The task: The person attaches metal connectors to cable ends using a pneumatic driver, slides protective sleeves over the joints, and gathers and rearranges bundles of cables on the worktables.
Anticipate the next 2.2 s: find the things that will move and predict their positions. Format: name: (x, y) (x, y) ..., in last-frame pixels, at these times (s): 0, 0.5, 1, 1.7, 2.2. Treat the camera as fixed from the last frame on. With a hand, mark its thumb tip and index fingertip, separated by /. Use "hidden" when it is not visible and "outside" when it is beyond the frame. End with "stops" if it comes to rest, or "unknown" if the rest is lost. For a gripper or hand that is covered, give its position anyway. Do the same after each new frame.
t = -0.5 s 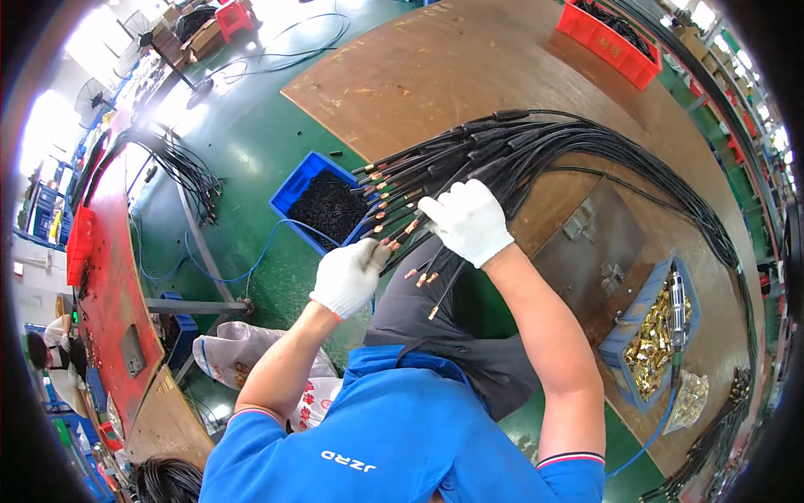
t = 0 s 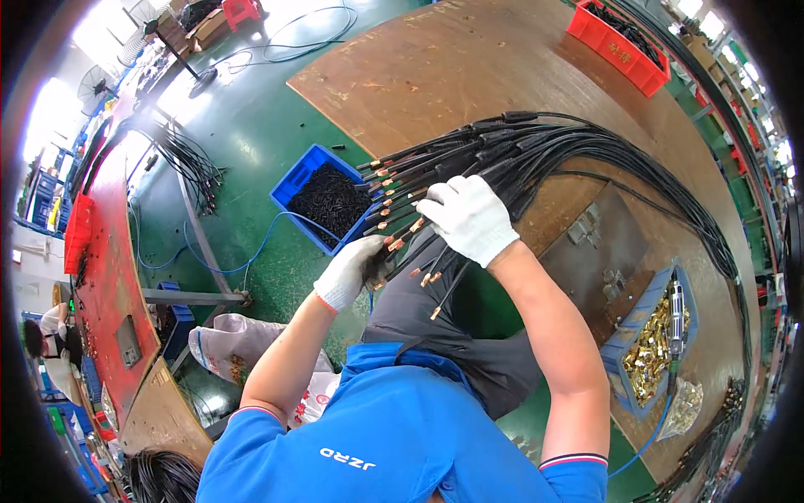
left hand: (379, 239)/(394, 243) (399, 255)/(394, 271) (304, 200)/(300, 198) (387, 229)/(383, 244) (382, 232)/(376, 253)
right hand: (436, 221)/(428, 208) (436, 222)/(431, 212) (438, 218)/(434, 209) (420, 213)/(426, 201) (421, 221)/(423, 206)

